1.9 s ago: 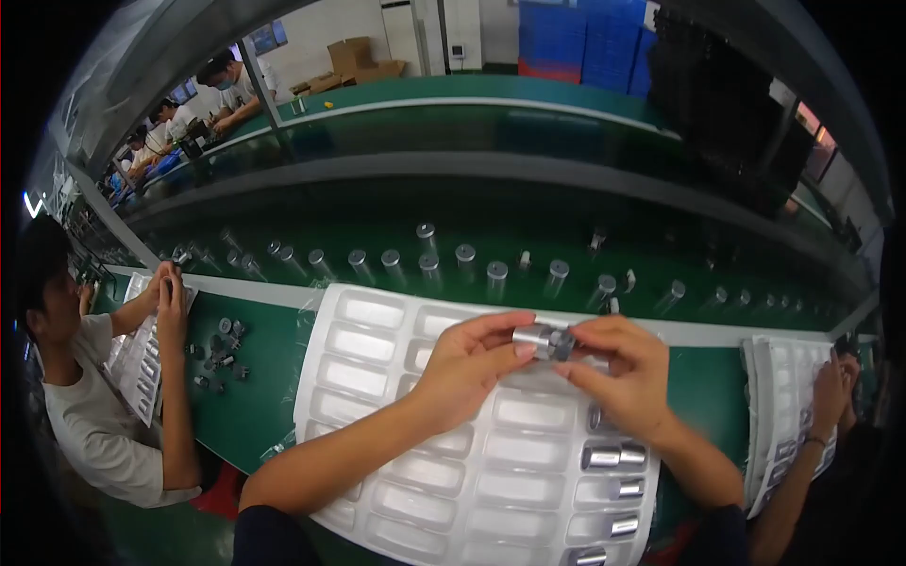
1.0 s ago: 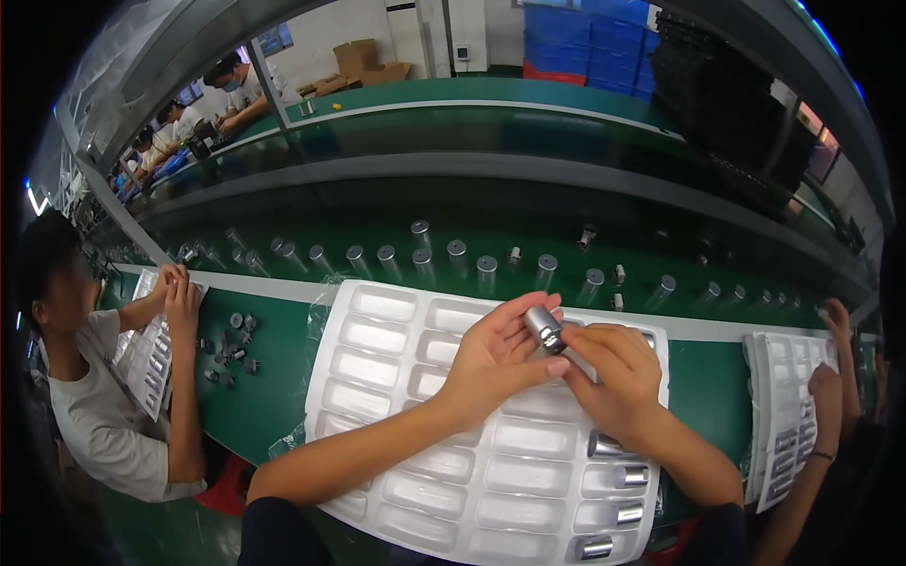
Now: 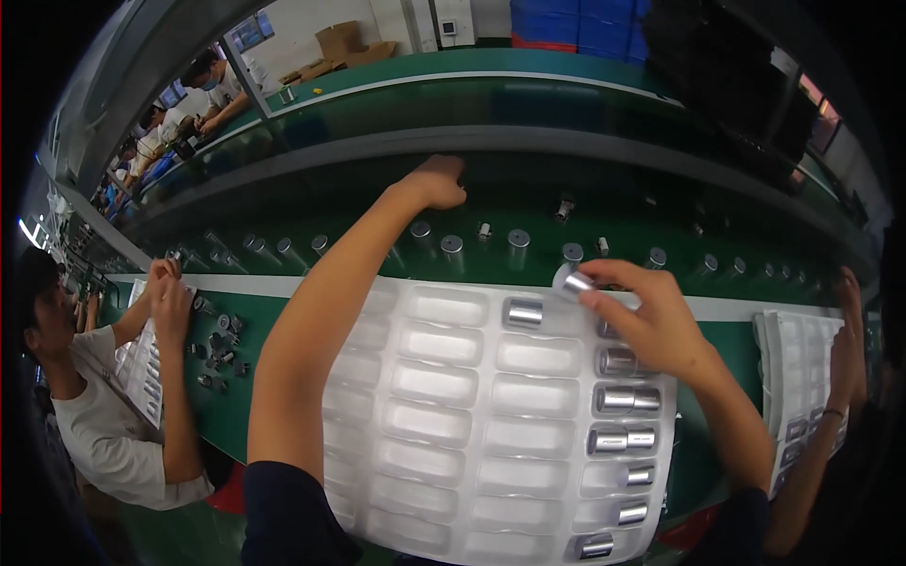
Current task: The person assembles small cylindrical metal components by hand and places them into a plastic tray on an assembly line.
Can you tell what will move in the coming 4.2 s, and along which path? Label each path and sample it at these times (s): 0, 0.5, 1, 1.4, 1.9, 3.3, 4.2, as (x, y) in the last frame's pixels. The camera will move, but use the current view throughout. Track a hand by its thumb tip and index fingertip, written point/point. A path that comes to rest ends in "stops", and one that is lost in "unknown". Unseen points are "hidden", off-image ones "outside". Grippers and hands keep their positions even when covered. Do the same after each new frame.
silver metal cylinder: (440, 224) (414, 192) stops
silver metal cylinder: (578, 283) (472, 203) (433, 211) (435, 242) (444, 259) (432, 257) hidden
small dark gray insert: (565, 208) (549, 214) (533, 221) (518, 227) (516, 237) hidden hidden
left hand: (456, 189)/(458, 180) (476, 197)/(490, 194) (429, 198)/(445, 198) (456, 208)/(477, 232) (464, 226)/(483, 255) (489, 255)/(483, 239) (486, 168)/(480, 183)
right hand: (589, 300)/(584, 271) (500, 208)/(498, 200) (477, 236)/(469, 217) (528, 248)/(524, 211) (522, 265)/(522, 214) (501, 310)/(506, 230) (522, 335)/(525, 294)

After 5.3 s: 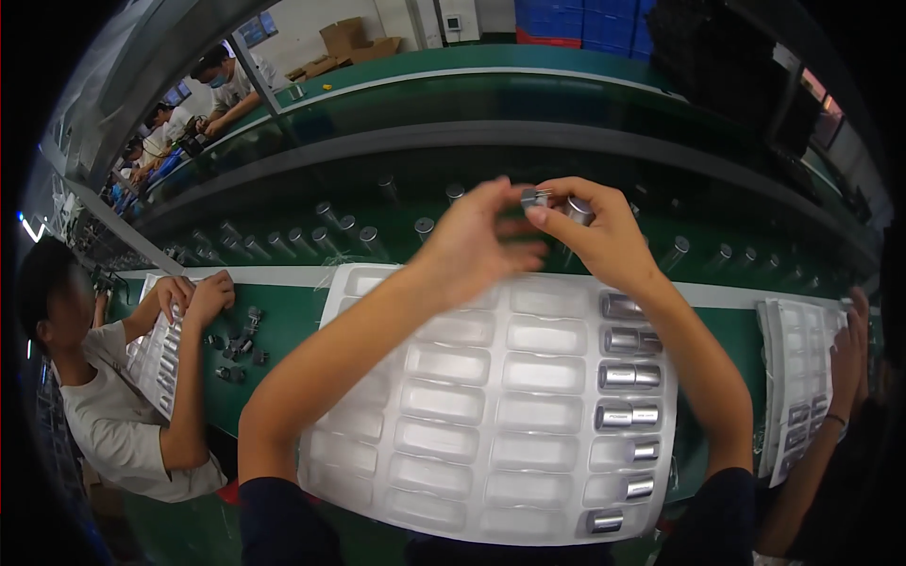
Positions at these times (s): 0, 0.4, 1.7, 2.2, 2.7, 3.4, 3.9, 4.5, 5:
silver metal cylinder: (578, 211) (568, 244) (539, 239) (538, 236) (549, 242) (565, 264) (500, 189) (472, 198) (469, 208)
silver metal cylinder: (613, 303) (613, 303) (613, 303) (613, 303) (613, 303) (613, 303) (613, 303) (618, 302) (603, 266)
small dark gray insert: (535, 201) (594, 199) (570, 235) (569, 235) (575, 243) (581, 265) hidden hidden hidden
left hand: (505, 185)/(528, 190) (540, 239)/(559, 241) (528, 244)/(533, 221) (532, 243)/(533, 216) (541, 255)/(544, 224) (553, 266)/(561, 243) (491, 188)/(501, 176) (482, 190)/(476, 194) (471, 193)/(470, 190)
right hand: (537, 215)/(536, 199) (597, 203)/(582, 195) (577, 257)/(577, 210) (578, 253)/(581, 213) (580, 237)/(578, 235) (581, 248)/(598, 262) (624, 212)/(632, 241) (614, 317)/(617, 291) (609, 263)/(609, 254)

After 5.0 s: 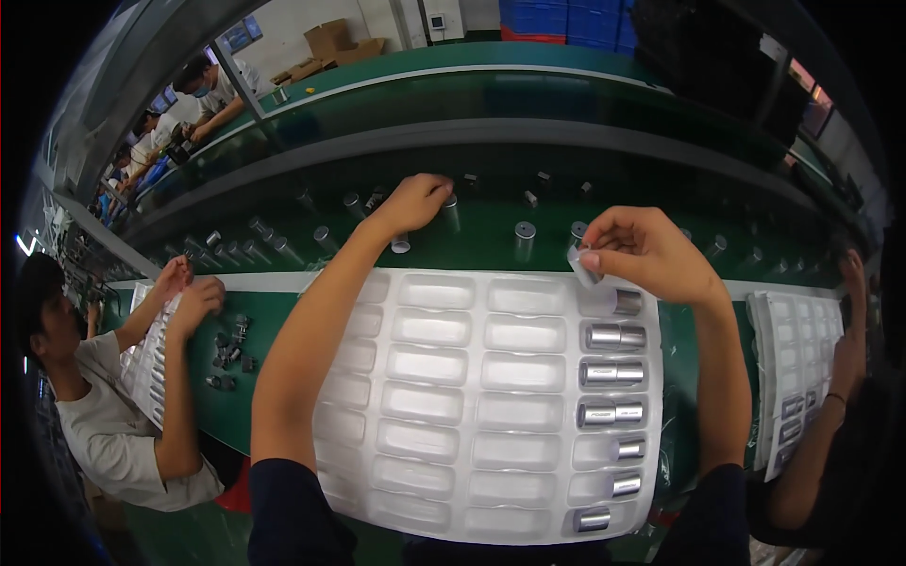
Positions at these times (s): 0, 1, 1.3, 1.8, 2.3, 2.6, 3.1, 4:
silver metal cylinder: (450, 209) (413, 211) stops
silver metal cylinder: (582, 265) (499, 237) (521, 246) (532, 260) (526, 268) (533, 269) (524, 255) (416, 216)
small dark gray insert: hidden (520, 163) (609, 223) (569, 245) (549, 260) (553, 268) hidden hidden
left hand: (453, 194)/(453, 191) (481, 232)/(504, 219) (506, 227)/(537, 222) (517, 239)/(536, 250) (523, 244)/(538, 259) (528, 251)/(542, 260) (531, 278)/(535, 246) (425, 220)/(412, 223)
right hand: (589, 261)/(590, 252) (532, 147)/(519, 154) (629, 192)/(587, 195) (566, 265)/(558, 224) (564, 278)/(557, 242) (560, 288)/(553, 257) (538, 304)/(544, 243) (525, 198)/(524, 170)

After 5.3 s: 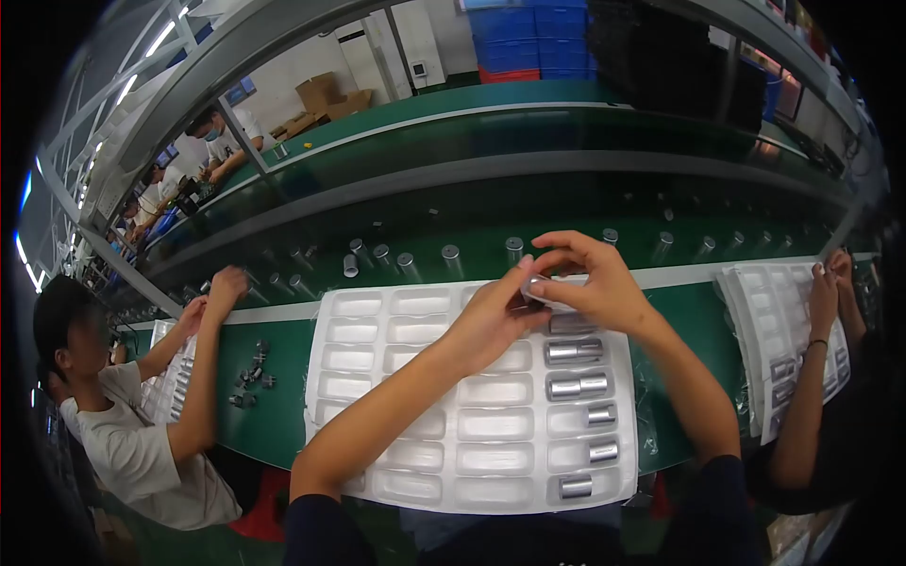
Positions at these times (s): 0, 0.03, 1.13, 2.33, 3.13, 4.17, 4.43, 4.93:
silver metal cylinder: (535, 290) (536, 291) (519, 270) (524, 279) (528, 286) (519, 288) (522, 293) (484, 228)
small dark gray insert: hidden hidden (560, 242) (555, 272) (557, 280) (555, 290) (558, 296) hidden
left hand: (521, 265)/(544, 279) (518, 261)/(543, 278) (522, 276)/(526, 256) (533, 301)/(525, 266) (538, 308)/(530, 277) (528, 311)/(526, 280) (531, 319)/(524, 286) (494, 244)/(489, 223)
right hand: (545, 287)/(541, 254) (537, 291)/(534, 251) (574, 241)/(554, 231) (560, 265)/(553, 255) (557, 279)/(554, 271) (559, 271)/(545, 277) (559, 288)/(549, 287) (584, 265)/(582, 250)

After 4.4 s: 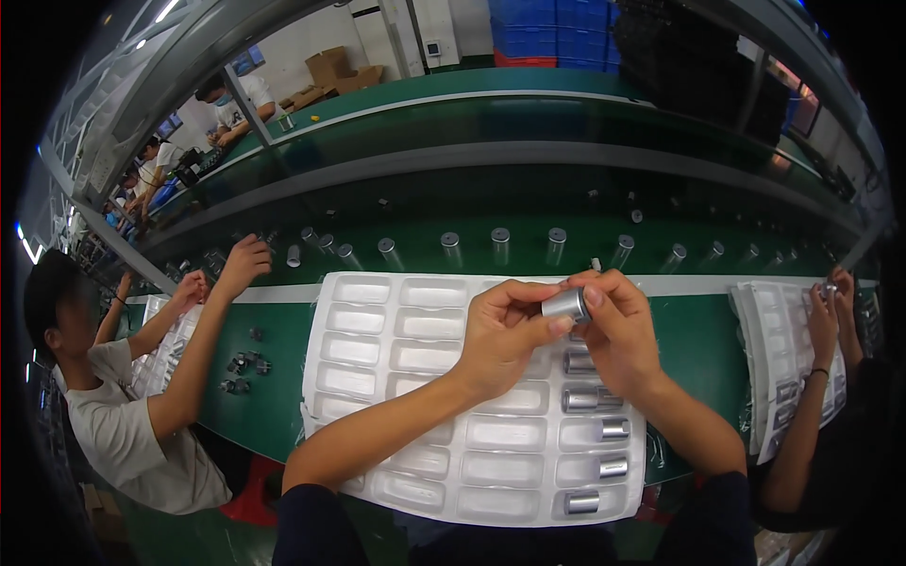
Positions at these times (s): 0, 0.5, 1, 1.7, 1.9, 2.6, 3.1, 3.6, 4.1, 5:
silver metal cylinder: (563, 306) (505, 221) (512, 219) (421, 228) stops
silver metal cylinder: (581, 330) (581, 330) (575, 333) (538, 264) (544, 265) (544, 266) (551, 273) (549, 273) (552, 284) (555, 294)
small dark gray insert: (596, 265) (596, 265) (596, 265) hidden hidden (598, 243) (585, 259) (582, 260) (574, 281) (575, 294)
left hand: (554, 325)/(549, 289) (512, 236)/(507, 214) (513, 230)/(510, 204) (537, 255)/(541, 242) (538, 257)/(549, 246) (533, 262)/(550, 248) (545, 277)/(555, 259) (548, 280)/(556, 256) (551, 287)/(561, 267) (556, 298)/(567, 275)
right hand: (587, 295)/(576, 293) (610, 270)/(607, 253) (583, 341)/(573, 318) (596, 263)/(612, 264) (599, 260)/(611, 259) (631, 228)/(597, 216) (588, 273)/(591, 237) (588, 278)/(585, 244) (582, 301)/(573, 266) (582, 314)/(578, 284)

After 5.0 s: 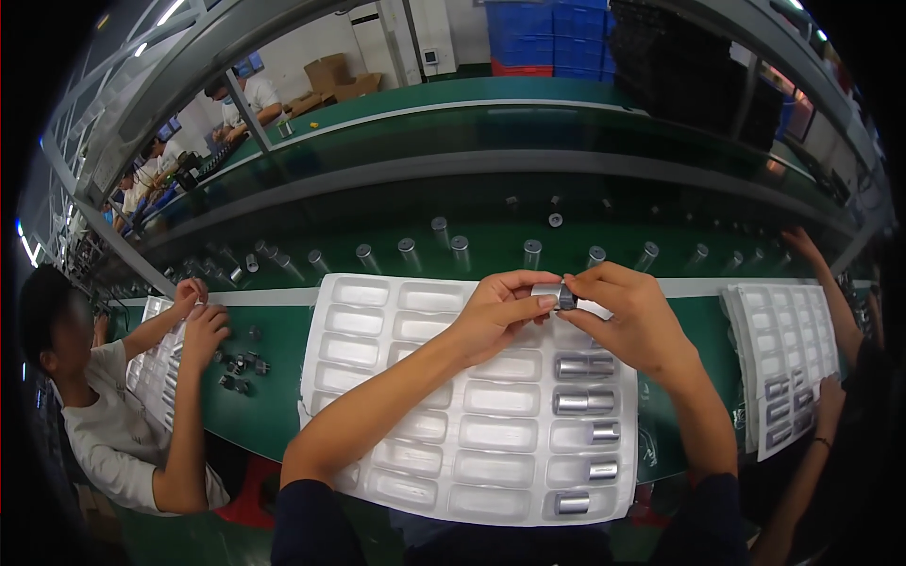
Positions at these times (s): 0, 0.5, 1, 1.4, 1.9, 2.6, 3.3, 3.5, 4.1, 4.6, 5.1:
silver metal cylinder: (546, 296) (545, 294) (532, 298) (543, 301) (539, 301) (549, 295) (489, 225) (445, 226) (439, 237) (430, 238) (430, 238)
silver metal cylinder: (600, 332) (600, 332) (600, 332) (600, 332) (600, 332) (600, 332) (600, 332) (600, 332) (601, 319) (602, 307) (586, 296)
small dark gray insert: (566, 297) (562, 299) (546, 299) (556, 300) (552, 303) (564, 305) hidden hidden hidden hidden hidden
left hand: (548, 301)/(558, 279) (545, 294)/(558, 280) (554, 312)/(551, 292) (563, 311)/(563, 300) (561, 318)/(547, 292) (563, 314)/(541, 274) (493, 222)/(499, 237) (457, 217)/(445, 223) (448, 233)/(440, 231) (549, 257)/(537, 234) (554, 281)/(566, 279)
right hand: (572, 316)/(569, 286) (567, 322)/(569, 290) (545, 324)/(551, 294) (555, 320)/(554, 292) (564, 316)/(564, 297) (566, 314)/(570, 303) (570, 302)/(580, 275) (580, 333)/(585, 309) (595, 334)/(593, 308) (605, 327)/(599, 307) (536, 245)/(522, 244)

